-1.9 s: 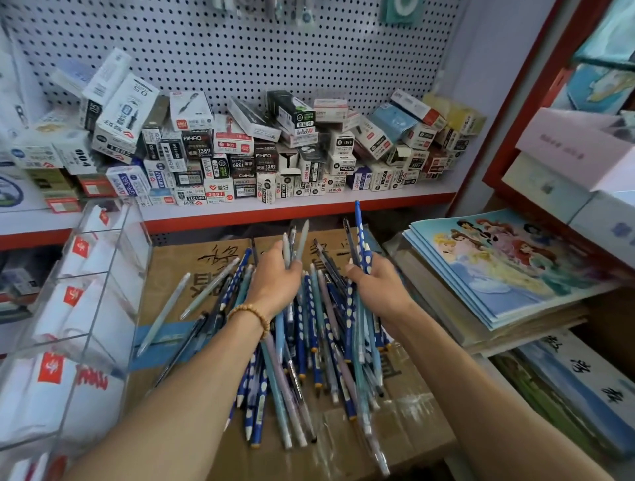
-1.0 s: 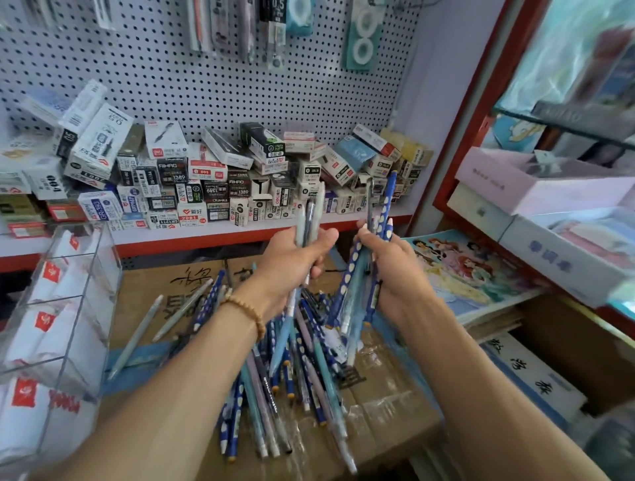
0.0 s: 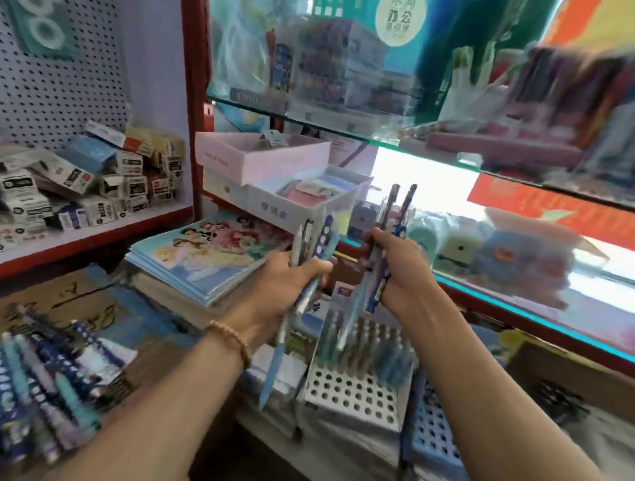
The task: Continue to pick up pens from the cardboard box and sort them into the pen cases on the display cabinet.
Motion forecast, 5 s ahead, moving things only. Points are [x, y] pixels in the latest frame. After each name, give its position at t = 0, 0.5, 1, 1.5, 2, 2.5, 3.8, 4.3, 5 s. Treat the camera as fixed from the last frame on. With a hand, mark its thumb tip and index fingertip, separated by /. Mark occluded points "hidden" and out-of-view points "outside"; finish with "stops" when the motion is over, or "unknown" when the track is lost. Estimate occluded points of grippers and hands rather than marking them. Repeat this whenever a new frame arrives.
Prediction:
bunch of assorted pens: [296, 283] [371, 326] [354, 311] [342, 288] [353, 310] [332, 295] [345, 323] [331, 315] [339, 326]
light blue pen: [357, 303] [405, 328] [387, 285] [371, 257] [383, 269] [396, 304] [424, 386] [405, 381] [402, 380]
blue dotted pencil: [396, 238] [459, 275] [451, 289] [411, 319] [430, 310] [450, 313] [448, 342] [412, 339] [426, 326]
clear black pen: [386, 218] [457, 253] [444, 279] [396, 312] [418, 295] [442, 307] [436, 339] [429, 334] [420, 326]
blue dotted pencil: hidden hidden [440, 376] [437, 394] [424, 380] [470, 384] hidden hidden [460, 392]
mint green pen: [319, 268] [392, 310] [368, 296] [353, 268] [365, 289] [342, 274] [359, 307] [345, 298] [356, 309]
blue dotted pencil: [319, 253] [385, 293] [356, 273] [338, 250] [349, 267] [326, 255] [351, 280] [334, 271] [350, 284]
left hand: [326, 263]/[332, 270] [418, 322]/[411, 325] [392, 287]/[391, 292] [375, 258]/[372, 261] [389, 280]/[385, 281] [362, 262]/[354, 268] [380, 298]/[372, 299] [363, 287]/[354, 287] [379, 301]/[370, 303]
right hand: [367, 233]/[363, 233] [437, 258]/[440, 261] [422, 295]/[427, 313] [390, 342]/[399, 356] [401, 312]/[380, 332] [423, 337]/[423, 352] [447, 363]/[454, 376] [419, 363]/[413, 362] [417, 357]/[417, 363]

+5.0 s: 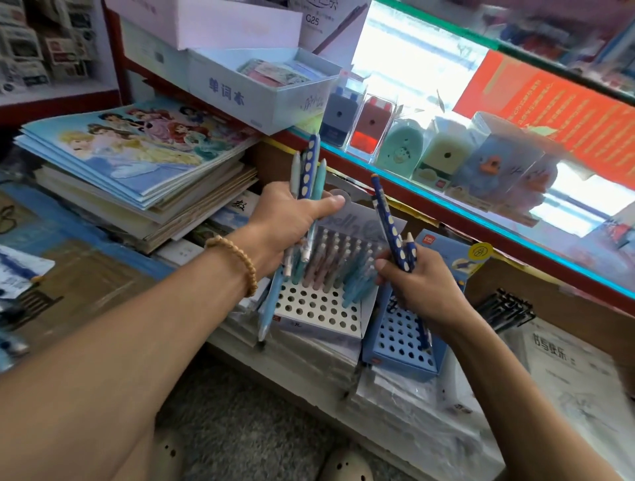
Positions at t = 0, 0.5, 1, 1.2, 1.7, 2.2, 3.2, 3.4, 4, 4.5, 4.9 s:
bunch of assorted pens: [294, 228] [315, 224] [313, 222] [326, 224] [355, 259] [369, 281] [358, 279] [354, 278] [362, 261] [373, 270] [380, 285]
blue dotted pencil: [391, 228] [376, 248] [394, 219] [382, 246] [422, 255] [446, 260] [430, 294] [419, 293] hidden hidden hidden
clear black pen: [384, 228] [424, 223] [469, 217] [471, 215] [470, 212] [529, 209] [456, 253] [440, 258] [407, 244] [403, 315] [482, 270]
pale pink pen: hidden hidden [473, 242] [478, 240] [470, 242] [522, 241] [463, 277] [448, 281] [418, 272] [470, 255] [582, 257]
blue dotted pencil: [418, 293] [415, 300] [472, 286] [486, 285] [464, 285] [509, 286] [472, 312] [457, 314] [437, 319] [470, 291] [568, 292]
mint green pen: [315, 208] [333, 205] [331, 200] [346, 206] [377, 245] [391, 272] [379, 264] [376, 264] [384, 240] [400, 259] [404, 281]
blue dotted pencil: [308, 178] [323, 174] [314, 170] [339, 171] [377, 214] [398, 238] [379, 233] [377, 232] [377, 210] [403, 225] [412, 247]
left hand: [342, 198]/[331, 202] [361, 195]/[350, 204] [355, 188]/[353, 198] [374, 202]/[366, 210] [407, 250]/[396, 249] [418, 281]/[408, 280] [403, 261]/[397, 267] [402, 260]/[396, 264] [412, 239]/[403, 245] [429, 267]/[417, 269] [431, 291]/[425, 293]
right hand: [377, 261]/[377, 267] [369, 275]/[374, 284] [435, 240]/[425, 240] [437, 239]/[437, 239] [432, 235]/[424, 235] [480, 232]/[477, 238] [435, 280]/[441, 287] [421, 284]/[430, 289] [400, 276]/[384, 292] [437, 243]/[418, 253] [528, 237]/[527, 245]

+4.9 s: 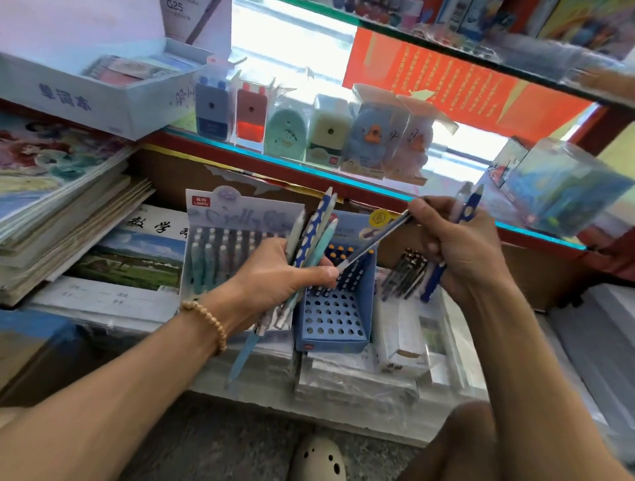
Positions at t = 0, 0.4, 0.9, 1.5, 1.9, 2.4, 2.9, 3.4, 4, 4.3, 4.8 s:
bunch of assorted pens: [288, 278] [335, 281] [350, 289] [341, 285] [348, 299] [300, 300] [262, 290] [177, 272] [133, 264] stops
clear black pen: [375, 241] [456, 274] [436, 284] [428, 282] hidden hidden hidden hidden hidden hidden hidden
pale pink pen: [456, 210] [514, 255] [479, 266] [481, 260] [439, 260] [378, 250] [349, 243] [291, 245] [248, 268] [243, 270] [231, 276]
blue dotted pencil: [451, 245] [520, 284] [491, 294] [482, 292] [444, 267] [427, 265] [410, 258] [361, 224] [285, 233] [281, 233] [264, 243]
mint green pen: [310, 268] [353, 272] [368, 275] [361, 271] [369, 282] [319, 276] [284, 270] [195, 242] [152, 230] [143, 227] [148, 230]
blue dotted pencil: [312, 233] [352, 240] [369, 242] [359, 240] [361, 249] [308, 241] [276, 236] [178, 208] [124, 193] [111, 190] [120, 192]
left hand: [337, 272]/[332, 275] [379, 267]/[370, 274] [395, 271]/[384, 278] [385, 269]/[376, 273] [397, 274]/[391, 290] [347, 270]/[343, 273] [311, 274]/[305, 274] [225, 236]/[217, 238] [188, 219]/[177, 221] [176, 216]/[164, 216] [180, 219]/[170, 221]
right hand: [411, 201]/[413, 209] [470, 247]/[477, 251] [448, 268]/[451, 270] [452, 260]/[448, 262] [457, 213]/[438, 223] [432, 215]/[403, 229] [377, 211]/[371, 229] [312, 216]/[318, 221] [265, 244]/[261, 247] [260, 249]/[254, 250] [238, 260]/[231, 266]

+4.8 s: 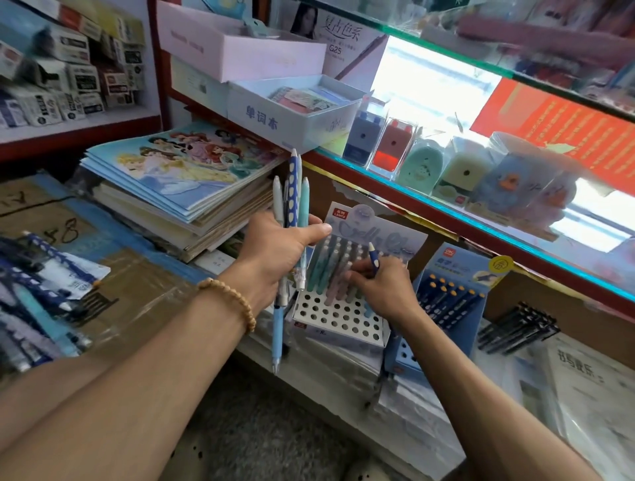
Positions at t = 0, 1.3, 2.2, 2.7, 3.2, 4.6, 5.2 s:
bunch of assorted pens: [285, 253] [346, 296] [382, 305] [380, 306] [380, 311] [331, 294] [262, 284]
blue dotted pencil: [374, 260] [440, 274] [458, 312] [447, 308] [458, 309] hidden hidden
mint green pen: [303, 230] [369, 276] [406, 290] [404, 297] [405, 304] [409, 310] [339, 245]
pale grey-green pen: hidden hidden hidden hidden hidden [361, 240] [286, 224]
blue dotted pencil: [292, 196] [367, 247] [409, 262] [408, 270] [411, 273] [347, 238] [273, 223]
left hand: [328, 226]/[320, 226] [392, 283]/[388, 282] [432, 288]/[416, 293] [431, 299]/[416, 302] [430, 304]/[415, 309] [377, 258]/[371, 270] [305, 258]/[305, 252]
right hand: [347, 270]/[341, 273] [483, 270]/[475, 267] [473, 299]/[472, 296] [459, 290]/[457, 286] [472, 307]/[469, 289] [380, 278]/[374, 287] [380, 222]/[374, 225]

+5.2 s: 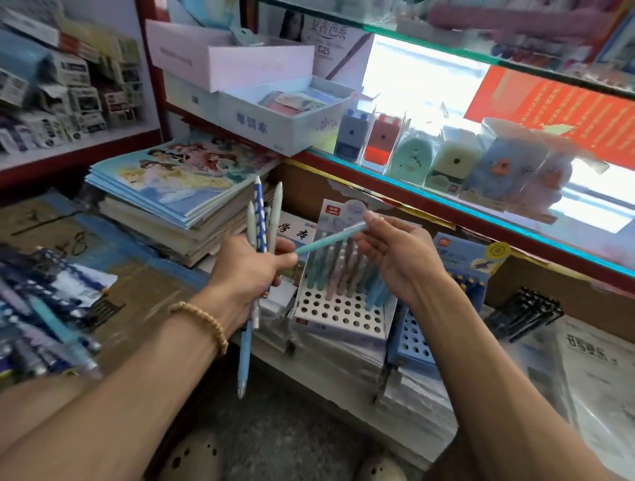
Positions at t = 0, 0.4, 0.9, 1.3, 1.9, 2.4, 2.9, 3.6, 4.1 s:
bunch of assorted pens: [254, 283] [248, 273] [242, 250] [242, 244] [282, 273] [299, 276] [313, 287] [302, 279] [296, 273]
mint green pen: [327, 240] [337, 242] [319, 268] [304, 272] hidden hidden hidden hidden hidden
pale grey-green pen: [274, 223] [265, 217] [274, 190] [277, 188] [337, 220] [355, 271] [402, 250] [381, 267] [371, 270]
blue dotted pencil: [261, 223] [252, 219] [257, 193] [259, 191] [307, 227] [319, 223] [329, 239] [321, 224] [312, 218]
clear black pen: hidden hidden hidden hidden hidden [331, 223] [338, 237] hidden hidden
left hand: [295, 255]/[295, 249] [289, 233]/[281, 240] [290, 208]/[282, 218] [290, 209]/[284, 220] [331, 235]/[333, 256] [346, 246]/[341, 255] [354, 252]/[352, 267] [342, 246]/[342, 256] [333, 240]/[333, 246]
right hand: [366, 215]/[361, 219] [364, 223]/[371, 217] [333, 248]/[331, 241] [314, 256]/[313, 246] [343, 213]/[330, 221] [351, 275]/[349, 278] [429, 248]/[426, 240] [390, 241]/[395, 229] [379, 247]/[384, 233]

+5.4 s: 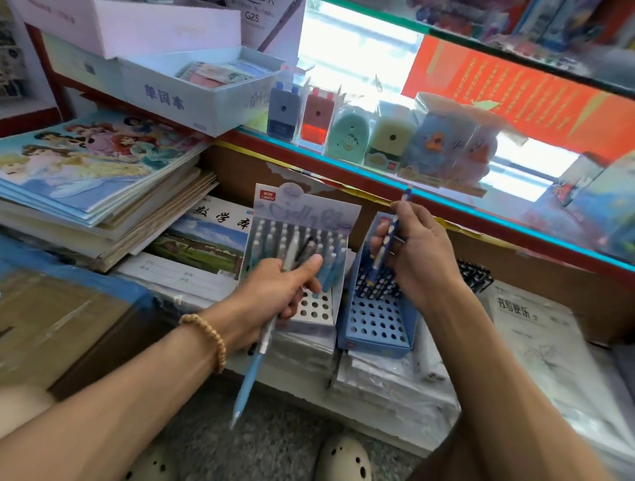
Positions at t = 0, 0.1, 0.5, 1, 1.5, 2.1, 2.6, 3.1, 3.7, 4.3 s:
bunch of assorted pens: [273, 312] [273, 303] [298, 301] [325, 307] [325, 308] [320, 305] [322, 306] [330, 318] [368, 319] [404, 317]
blue dotted pencil: [387, 241] [383, 249] [366, 288] [417, 262] [420, 278] [408, 277] [406, 279] hidden hidden hidden
clear black pen: [305, 255] [296, 243] [325, 249] [354, 258] [355, 259] [349, 255] [354, 257] [369, 275] [472, 258] [499, 300]
left hand: [319, 258]/[321, 289] [318, 249]/[319, 268] [345, 272]/[343, 281] [375, 280]/[368, 291] [367, 271]/[368, 290] [362, 269]/[363, 288] [367, 271]/[368, 290] [381, 290]/[379, 309] [410, 267]/[420, 308] [447, 287]/[435, 312]
right hand: [399, 204]/[384, 208] [370, 230]/[363, 237] [363, 295]/[363, 290] [441, 241]/[441, 241] [434, 264]/[434, 258] [417, 266]/[416, 261] [411, 271]/[414, 267] [371, 262]/[371, 271] [516, 242]/[518, 239] [515, 283]/[524, 281]

